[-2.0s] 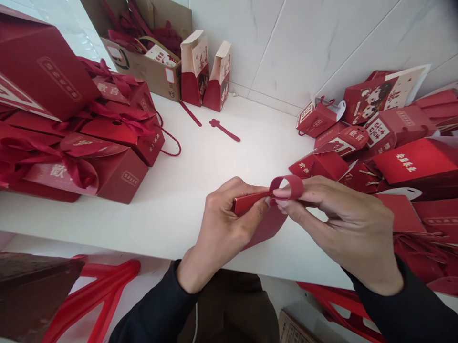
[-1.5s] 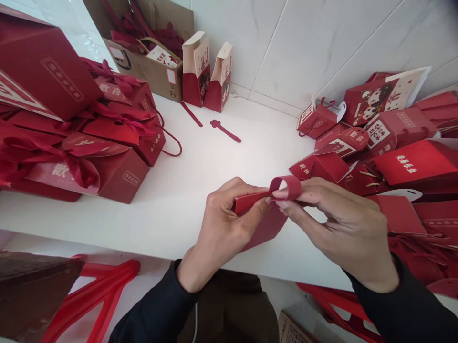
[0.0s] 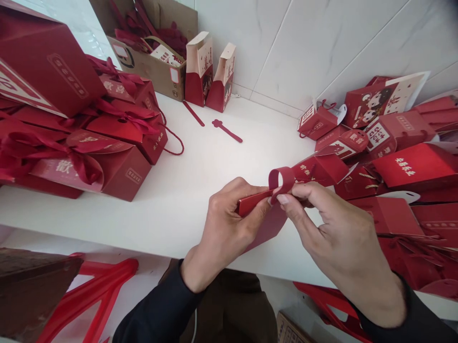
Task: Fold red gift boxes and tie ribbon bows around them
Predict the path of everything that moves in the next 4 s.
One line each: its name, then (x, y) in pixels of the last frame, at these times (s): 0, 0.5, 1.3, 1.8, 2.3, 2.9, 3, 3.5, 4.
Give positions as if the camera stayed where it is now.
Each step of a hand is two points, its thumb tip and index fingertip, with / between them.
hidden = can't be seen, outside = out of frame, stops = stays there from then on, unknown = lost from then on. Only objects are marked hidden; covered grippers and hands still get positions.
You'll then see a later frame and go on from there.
red tapered gift box: (263, 214) (265, 214) (265, 213) (267, 214) (271, 213) (271, 213) (270, 214) (270, 220) (274, 217)
red looped ribbon strap: (282, 180) (286, 182) (290, 184) (293, 187) (294, 186) (288, 181) (288, 181) (291, 191) (289, 182)
left hand: (271, 199)/(279, 199) (274, 203)/(284, 201) (282, 212)/(284, 201) (277, 207)/(283, 202) (277, 204)/(285, 202) (273, 200)/(282, 194) (274, 199)/(284, 193) (273, 205)/(284, 207) (269, 209)/(288, 206)
right hand: (282, 197)/(282, 204) (284, 198)/(285, 197) (284, 198)/(290, 199) (285, 205)/(291, 191) (286, 200)/(288, 196) (281, 202)/(283, 187) (282, 202)/(284, 188) (278, 203)/(283, 196) (280, 195)/(285, 196)

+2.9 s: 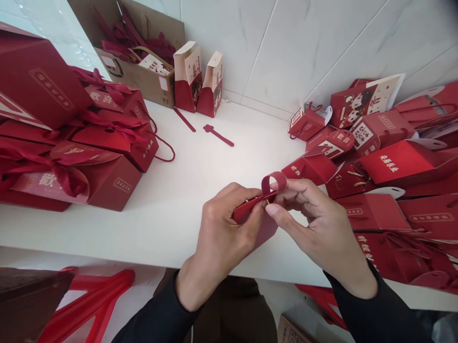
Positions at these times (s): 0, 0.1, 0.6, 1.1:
red looped ribbon strap: (274, 184) (274, 184) (278, 194) (275, 185)
left hand: (261, 204)/(269, 197) (262, 203)/(271, 196) (261, 208)/(271, 211) (257, 212)/(274, 209)

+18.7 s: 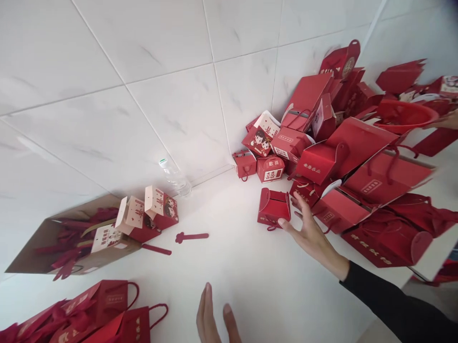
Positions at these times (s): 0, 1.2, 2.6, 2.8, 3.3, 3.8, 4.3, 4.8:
red gift box with cord handles and rounded flaps: (274, 208) (248, 283) (239, 287) (232, 288) (244, 306) (249, 302) stops
right hand: (280, 218)/(291, 194) (262, 297)/(248, 274) (260, 258)/(247, 279) (259, 261)/(251, 281) (254, 299)/(249, 264) (268, 267)/(260, 258) (264, 284)/(250, 287) (273, 288)/(270, 311)

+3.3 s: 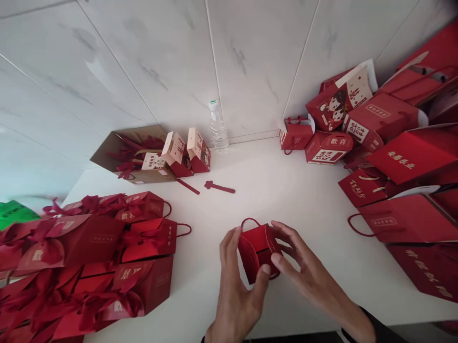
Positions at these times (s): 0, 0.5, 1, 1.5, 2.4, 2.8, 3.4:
red gift box with cord handles and rounded flaps: (258, 252) (263, 251) (261, 251) (264, 252) (268, 252) (263, 254) (275, 251)
left hand: (258, 262)/(238, 229) (239, 254)/(240, 239) (241, 252)/(244, 234) (241, 235)/(245, 234) (259, 245)/(251, 221) (247, 240)/(242, 226) (243, 237)/(245, 234)
right hand: (274, 251)/(270, 224) (294, 233)/(283, 224) (285, 244)/(268, 241) (293, 251)/(283, 265) (279, 253)/(284, 220) (270, 264)/(265, 230) (282, 236)/(278, 216)

